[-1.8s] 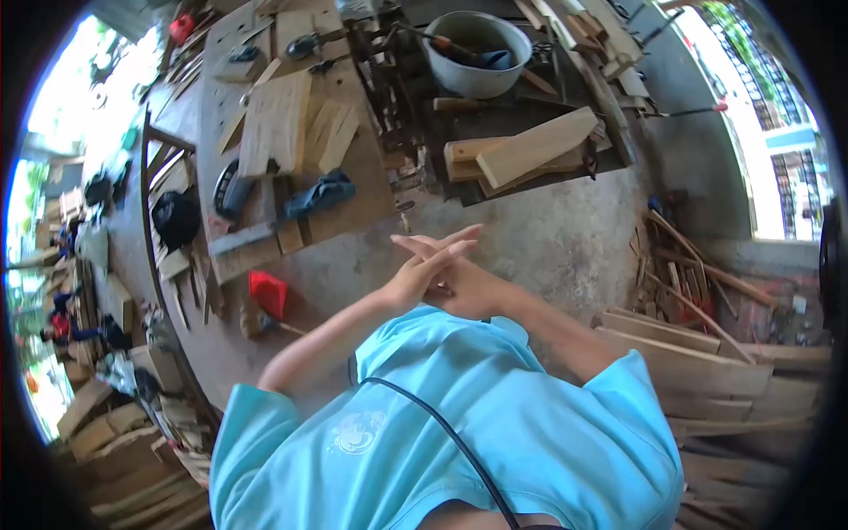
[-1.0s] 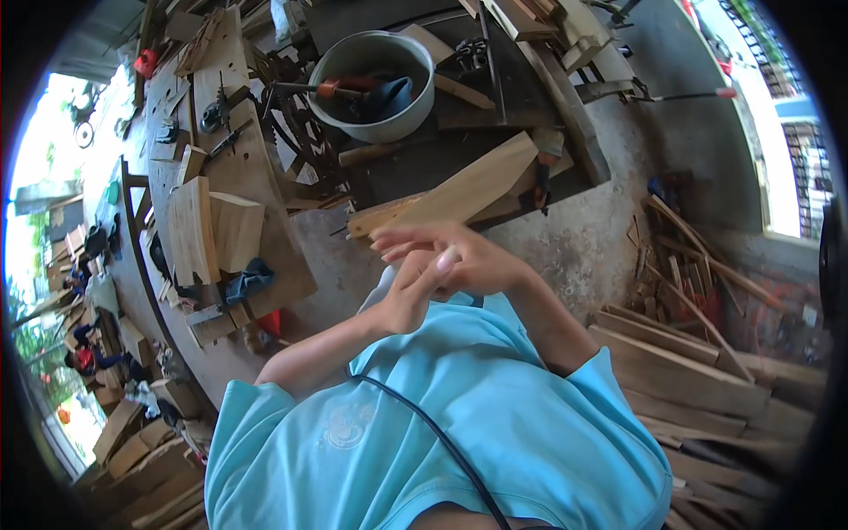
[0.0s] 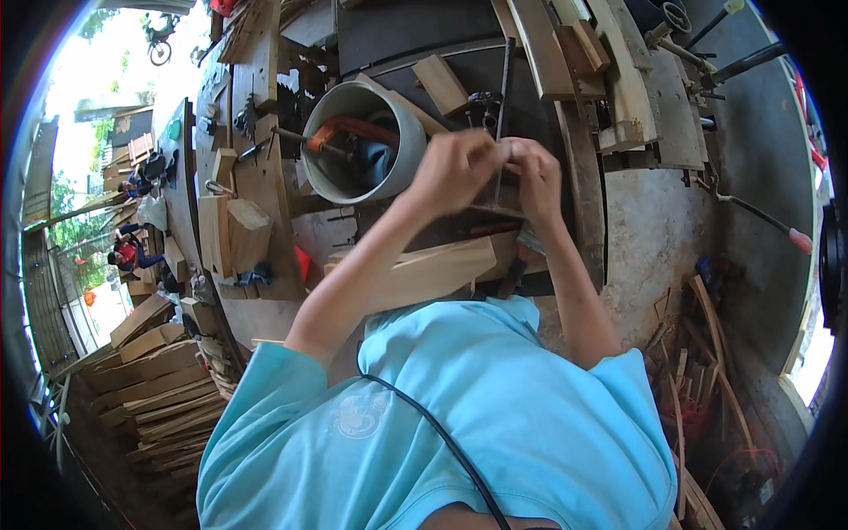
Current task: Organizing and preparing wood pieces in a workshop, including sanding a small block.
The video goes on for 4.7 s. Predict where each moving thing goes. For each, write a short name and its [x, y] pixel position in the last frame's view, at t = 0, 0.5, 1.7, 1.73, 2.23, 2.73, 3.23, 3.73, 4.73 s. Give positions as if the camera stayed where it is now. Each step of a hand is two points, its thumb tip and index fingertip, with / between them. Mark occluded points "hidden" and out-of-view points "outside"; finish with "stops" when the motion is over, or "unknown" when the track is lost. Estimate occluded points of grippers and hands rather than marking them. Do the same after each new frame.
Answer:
metal fence guide with long rod: [498, 122] [493, 123] [419, 83] [417, 86] [443, 117] [453, 137] [454, 149] [462, 149] [504, 186]
left hand: [499, 145]/[490, 155] [470, 105]/[459, 105] [367, 35]/[351, 66] [364, 37]/[349, 69] [397, 99]/[383, 117] [417, 131]/[404, 148] [425, 140]/[413, 155] [450, 147]/[436, 154] [502, 164]/[481, 162]
right hand: [515, 143]/[500, 143] [489, 143]/[502, 139] [469, 174]/[471, 191] [468, 175]/[471, 191] [473, 184]/[469, 187] [488, 111]/[493, 77] [393, 95]/[420, 108] [441, 91]/[462, 132] [547, 34]/[549, 105]

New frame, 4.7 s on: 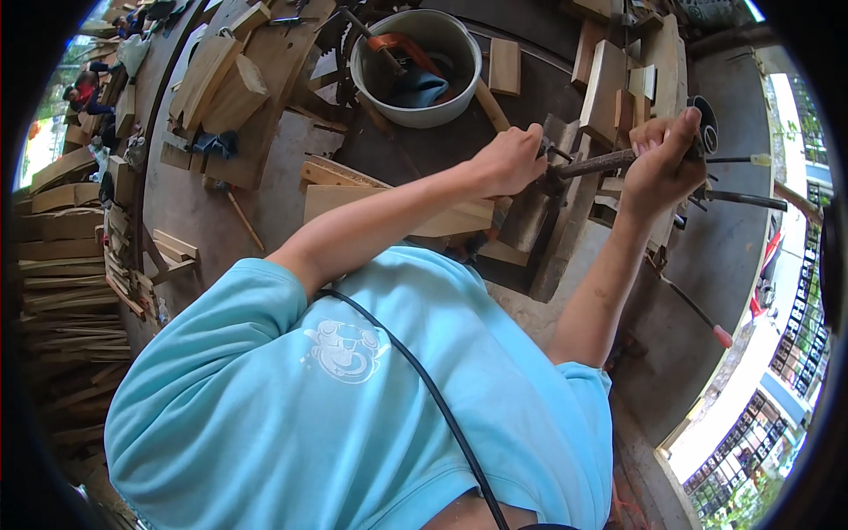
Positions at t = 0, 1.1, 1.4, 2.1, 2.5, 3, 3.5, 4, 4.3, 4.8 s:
metal fence guide with long rod: [559, 172] [531, 178] [528, 176] [461, 214] [221, 281] [138, 248] [140, 242] [106, 136] [129, 73] [198, 22]
left hand: [545, 159]/[529, 147] [519, 180]/[497, 166] [527, 170]/[511, 152] [496, 202]/[457, 119] [363, 246]/[366, 202] [160, 229]/[175, 245] [113, 223]/[127, 242] [78, 122]/[89, 139] [121, 47]/[127, 61] outside/[212, 5]
right hand: [692, 112]/[655, 142] [635, 127]/[605, 166] [656, 127]/[621, 169] [755, 117]/[684, 198] unknown

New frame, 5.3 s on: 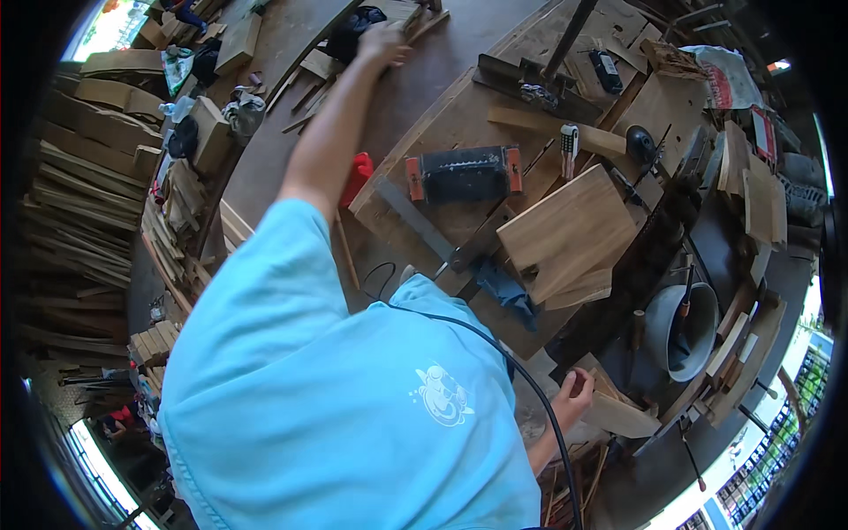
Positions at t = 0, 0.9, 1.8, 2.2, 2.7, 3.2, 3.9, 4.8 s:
tapered light wooden block: [617, 415] [630, 438] [620, 428] [678, 457] [663, 478] [607, 485] [655, 473] [671, 452]
blue sanding cloth: [678, 351] [678, 351] [678, 351] [678, 351] [678, 351] [673, 328] [706, 393] [674, 425]
left hand: [397, 33]/[405, 35] [417, 350]/[412, 348] [576, 417]/[569, 400] [649, 459]/[653, 441] [650, 465]/[645, 430] [595, 468]/[587, 442] [644, 432]/[652, 425] [672, 429]/[674, 406]
right hand: [573, 371]/[576, 368] [586, 397]/[610, 376] [606, 405]/[631, 385] [679, 432]/[667, 411] [660, 456]/[645, 442] [692, 339]/[693, 324] [680, 410]/[704, 394] [687, 428]/[676, 411]

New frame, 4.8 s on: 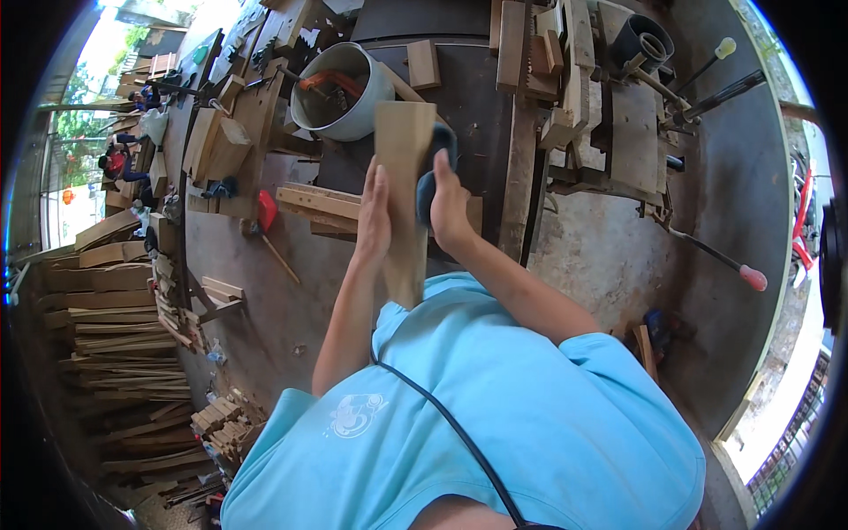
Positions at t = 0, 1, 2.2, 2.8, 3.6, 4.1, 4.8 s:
tapered light wooden block: [404, 199] [311, 283] [318, 276] [374, 222] [414, 167] [471, 137] [471, 137]
blue sanding cloth: [436, 172] [342, 290] [300, 259] [334, 226] [472, 133] stops
paintbrush with red handle: hidden [426, 213] [423, 194] [423, 194] hidden hidden hidden
left hand: [382, 171]/[369, 149] [260, 277]/[293, 234] [250, 267]/[273, 250] [270, 217]/[300, 205] [362, 185]/[371, 199] [251, 281]/[260, 276] [305, 359]/[310, 359]
right hand: [437, 152]/[424, 156] [411, 183]/[410, 174] [346, 225]/[328, 179] [354, 275]/[335, 235] [393, 218]/[368, 169] [343, 176]/[348, 156] [271, 235]/[270, 225]

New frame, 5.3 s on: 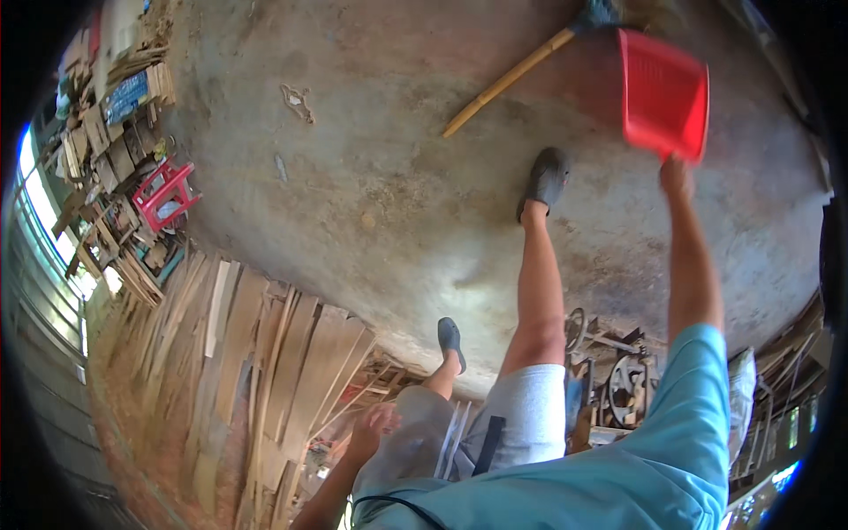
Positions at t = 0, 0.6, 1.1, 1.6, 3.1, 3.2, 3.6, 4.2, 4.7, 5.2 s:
red plastic dustpan: [664, 97] [460, 159] [467, 305] [52, 231] hidden hidden hidden hidden hidden hidden
left hand: [382, 414]/[388, 410] [350, 391]/[358, 382] [348, 398]/[352, 392] [322, 389]/[325, 383] [438, 436]/[441, 429] [441, 440]/[443, 436] [449, 452]/[454, 445] [456, 499]/[468, 503] [467, 489]/[481, 497] [466, 490]/[479, 497]
right hand: [655, 159]/[657, 162] [499, 277]/[502, 263] [479, 342]/[488, 331] [42, 284]/[44, 273] [336, 408]/[336, 401] [344, 410]/[343, 403] [367, 403]/[368, 400] [446, 479]/[450, 478] [467, 479]/[466, 479] [465, 485]/[466, 486]

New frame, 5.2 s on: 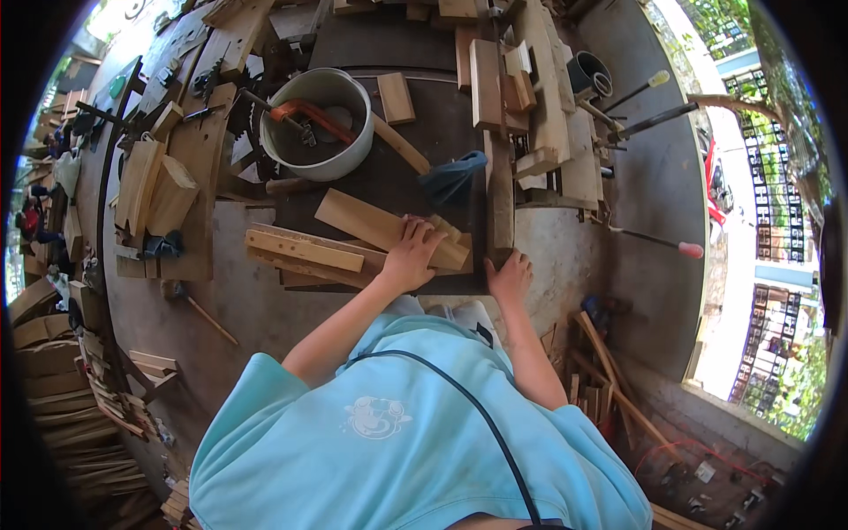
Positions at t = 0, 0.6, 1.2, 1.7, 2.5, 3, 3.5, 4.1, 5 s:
long toothed metal saw blade: [500, 185] [495, 156] outside outside [573, 163] [525, 121] [561, 125] [571, 160] hidden
left hand: [434, 270]/[444, 235] [436, 270]/[443, 234] [439, 268]/[447, 233] [437, 219]/[423, 187] [482, 264]/[473, 265] [557, 235]/[545, 234] [604, 206]/[576, 198] [601, 193]/[600, 170] [576, 205]/[572, 182]
right hand: [491, 258]/[515, 250] [501, 124]/[503, 124] outside unknown

